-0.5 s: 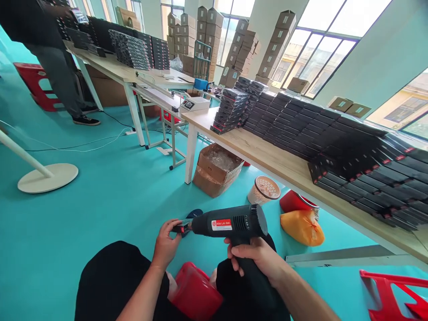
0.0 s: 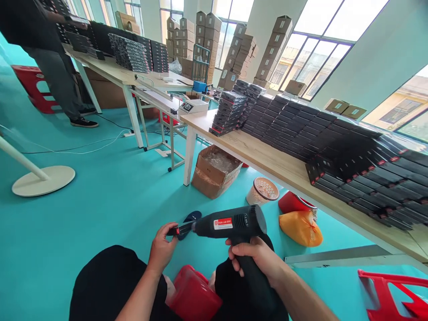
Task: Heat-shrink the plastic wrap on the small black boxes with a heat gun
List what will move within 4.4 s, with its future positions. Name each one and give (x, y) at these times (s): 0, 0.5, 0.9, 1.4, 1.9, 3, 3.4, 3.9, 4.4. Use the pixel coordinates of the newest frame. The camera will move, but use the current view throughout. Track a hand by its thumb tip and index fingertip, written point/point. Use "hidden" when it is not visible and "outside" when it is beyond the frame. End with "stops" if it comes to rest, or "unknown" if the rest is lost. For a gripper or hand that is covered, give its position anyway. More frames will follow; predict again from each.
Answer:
black heat gun with red label: (235, 226) (239, 224) (238, 219) (219, 247) (233, 228) (210, 214) (208, 220) (231, 239) (218, 252)
small black plastic-wrapped cable box: (181, 229) (186, 229) (177, 236) (169, 239) (171, 248) (175, 250) (176, 252) (164, 244) (169, 237)
left hand: (176, 233)/(178, 224) (177, 234)/(179, 225) (173, 234)/(177, 226) (163, 232)/(167, 228) (163, 225)/(178, 223) (170, 230)/(182, 229) (172, 228)/(185, 228) (154, 235)/(158, 235) (169, 239)/(167, 232)
right hand: (230, 247)/(226, 243) (226, 251)/(224, 246) (232, 240)/(228, 237) (222, 284)/(218, 276) (227, 246)/(223, 246) (213, 246)/(210, 238) (212, 249)/(210, 242) (229, 270)/(225, 265) (223, 283)/(216, 276)

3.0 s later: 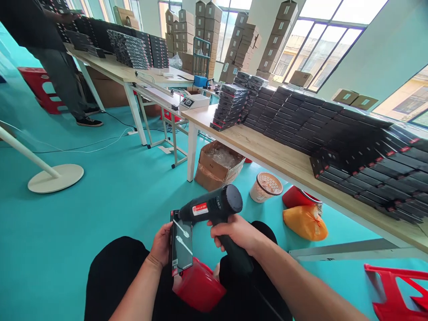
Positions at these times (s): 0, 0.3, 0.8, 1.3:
black heat gun with red label: (214, 209) (213, 214) (236, 233) (222, 245)
small black plastic-wrapped cable box: (182, 243) (183, 245) (172, 238) (177, 231)
left hand: (177, 224)/(188, 223) (179, 222)/(191, 222) (162, 229)/(166, 228) (176, 232)/(174, 226)
right hand: (217, 239)/(214, 231) (216, 242)/(214, 235) (233, 262)/(229, 257) (227, 274)/(221, 267)

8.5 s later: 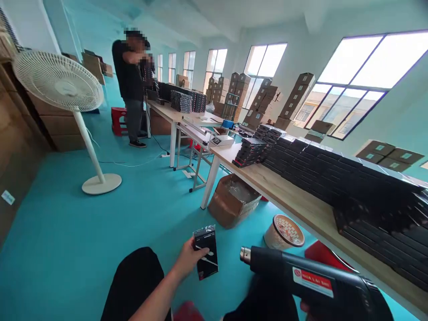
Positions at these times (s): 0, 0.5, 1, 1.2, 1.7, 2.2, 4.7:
black heat gun with red label: hidden (262, 254) (250, 261) (261, 259) (247, 261) (273, 267) (224, 276)
small black plastic-wrapped cable box: (206, 252) (204, 263) (205, 269) (206, 267) (201, 269) (203, 266) hidden
left hand: (209, 250)/(205, 241) (206, 271)/(203, 265) (211, 273)/(206, 271) (210, 274)/(204, 269) (210, 276)/(207, 268) (199, 253)/(198, 250) unknown

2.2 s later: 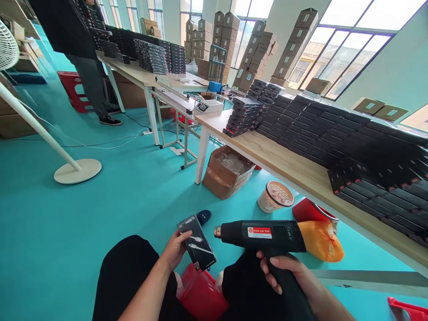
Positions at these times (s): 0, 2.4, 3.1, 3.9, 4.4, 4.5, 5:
black heat gun with red label: (269, 238) (219, 258) (247, 255) (233, 261) (255, 242) (259, 239) (242, 228)
small black plastic-wrapped cable box: (197, 243) hidden (179, 239) (179, 234) (183, 236) (186, 243) (191, 244)
right hand: (267, 256)/(256, 255) (230, 287)/(231, 290) (252, 280)/(237, 278) (231, 295)/(234, 306) unknown

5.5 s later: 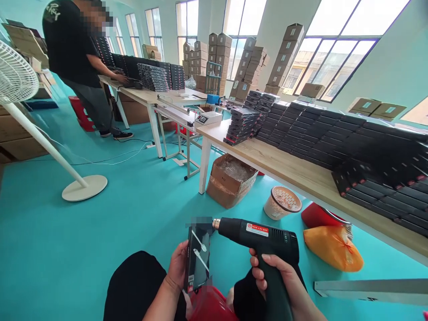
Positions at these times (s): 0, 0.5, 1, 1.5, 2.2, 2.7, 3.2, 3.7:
black heat gun with red label: (264, 239) (253, 238) (239, 249) (247, 228) (249, 237) (251, 276) (254, 266) (249, 215)
small black plastic-wrapped cable box: (199, 257) (200, 259) (199, 257) (201, 258) (201, 255) (191, 247) (186, 242) (199, 257)
left hand: (193, 240)/(199, 244) (196, 242)/(202, 246) (194, 239)/(203, 240) (197, 240)/(208, 243) (196, 239)/(206, 244) (182, 236)/(194, 231) (175, 237)/(187, 226) (191, 241)/(202, 238)
right hand: (262, 254)/(252, 253) (249, 261)/(239, 258) (244, 278)/(238, 276) (247, 254)/(241, 249) (255, 270)/(249, 263) (252, 320)/outside (251, 302)/(245, 307) (244, 239)/(242, 234)

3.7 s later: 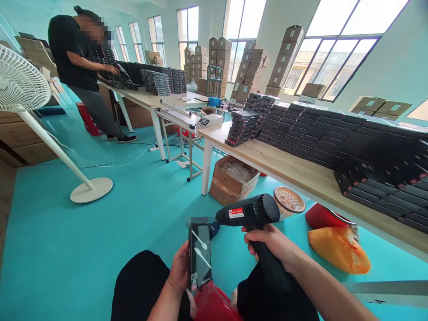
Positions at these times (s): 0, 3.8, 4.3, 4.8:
black heat gun with red label: (249, 213) hidden (273, 268) (262, 268)
small black plastic-wrapped cable box: (201, 256) (188, 255) (186, 247) (196, 255)
left hand: (192, 240)/(203, 237) (179, 247)/(185, 244) (182, 247)/(185, 240) (193, 251)/(194, 247)

